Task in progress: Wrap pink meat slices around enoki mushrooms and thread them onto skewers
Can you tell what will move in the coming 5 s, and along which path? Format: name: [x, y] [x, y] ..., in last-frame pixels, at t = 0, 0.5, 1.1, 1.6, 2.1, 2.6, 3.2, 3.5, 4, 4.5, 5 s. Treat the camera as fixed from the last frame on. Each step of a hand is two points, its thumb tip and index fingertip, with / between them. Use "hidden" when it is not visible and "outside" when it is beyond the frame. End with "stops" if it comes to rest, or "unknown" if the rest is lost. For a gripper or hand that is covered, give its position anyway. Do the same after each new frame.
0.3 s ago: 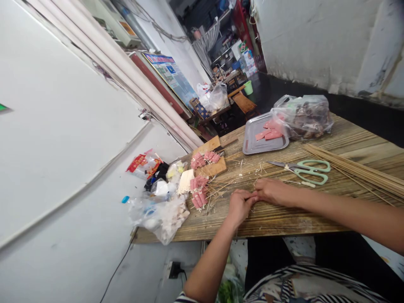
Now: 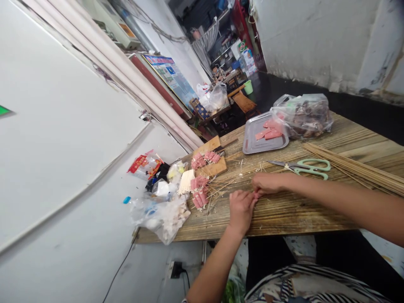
bamboo skewer: hidden hidden hidden hidden hidden [288, 192] [280, 178] [262, 185] [267, 191] [273, 197] [280, 203]
left hand: [257, 199]/[258, 197] [258, 197]/[259, 197] [256, 196]/[256, 194] [256, 195]/[259, 188] [256, 193]/[259, 187] stops
right hand: [257, 197]/[260, 198] [258, 197]/[257, 195] [254, 195]/[260, 196] [325, 174]/[336, 182] [369, 174]/[379, 183] [317, 207]/[301, 197] [310, 195]/[295, 185] [267, 188]/[260, 190] [261, 188]/[256, 192] unknown

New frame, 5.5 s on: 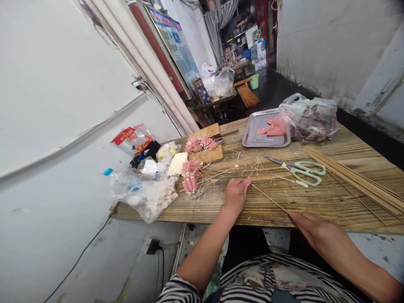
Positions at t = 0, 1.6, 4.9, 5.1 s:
bamboo skewer: [271, 199] [262, 192] hidden hidden
bunch of white enoki mushrooms: [177, 164] [177, 164] [166, 151] [159, 143]
left hand: [251, 182]/[252, 182] [251, 182]/[253, 180] [162, 145]/[161, 146] [154, 136]/[155, 136]
right hand: [301, 223]/[287, 214] [281, 208]/[271, 206] [166, 146]/[169, 141] [160, 135]/[162, 129]

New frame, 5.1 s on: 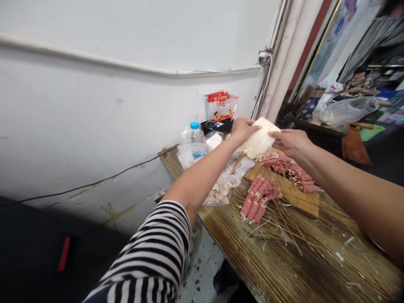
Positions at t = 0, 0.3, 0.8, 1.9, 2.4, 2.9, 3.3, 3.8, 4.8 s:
bunch of white enoki mushrooms: [260, 139] [303, 157] outside hidden hidden outside outside outside outside
cleaver with wooden handle: hidden hidden hidden [319, 181] [313, 163] outside hidden hidden hidden
left hand: [260, 127]/[258, 126] [304, 121]/[295, 128] outside unknown
right hand: [271, 132]/[277, 127] [318, 156]/[314, 152] outside [325, 184]/[332, 186] [337, 169]/[340, 168] outside unknown

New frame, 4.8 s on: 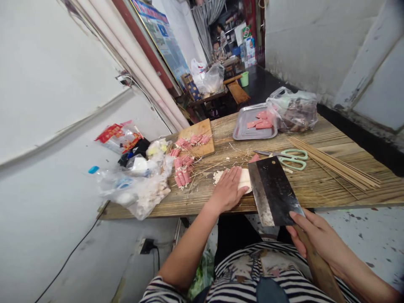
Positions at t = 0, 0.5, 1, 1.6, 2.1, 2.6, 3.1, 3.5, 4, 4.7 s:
bunch of white enoki mushrooms: [240, 179] [241, 179] [240, 180] [241, 179] [241, 179] [236, 178] [235, 178] [236, 179] [231, 172] [235, 187]
cleaver with wooden handle: [279, 200] [279, 202] [278, 201] [276, 199] [274, 196] [262, 193] [259, 196] [250, 194] [250, 185] [303, 125]
left hand: [248, 187]/[242, 170] [248, 187]/[243, 170] [248, 187]/[243, 171] [248, 187]/[242, 171] [248, 187]/[243, 172] [245, 185]/[239, 169] [245, 185]/[239, 168] [250, 190]/[240, 168] [249, 184]/[234, 153] [296, 128]/[280, 100]
right hand: [287, 212]/[291, 226] [287, 213]/[289, 227] [285, 211]/[287, 224] [283, 211]/[288, 224] [277, 204]/[283, 218] [267, 203]/[275, 216] [262, 203]/[270, 216] [249, 199]/[255, 207] [250, 196]/[258, 207] [301, 140]/[305, 157]

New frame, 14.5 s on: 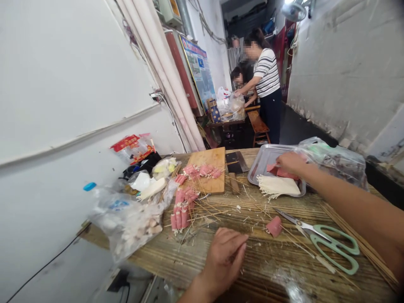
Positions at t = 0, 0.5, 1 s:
pink meat slice: [275, 169] [261, 232] [257, 250]
left hand: [243, 243]/[252, 238] [249, 243]/[249, 223] [244, 242]/[248, 241]
right hand: [278, 164]/[279, 168] [267, 221]/[269, 224] [269, 248]/[265, 252]

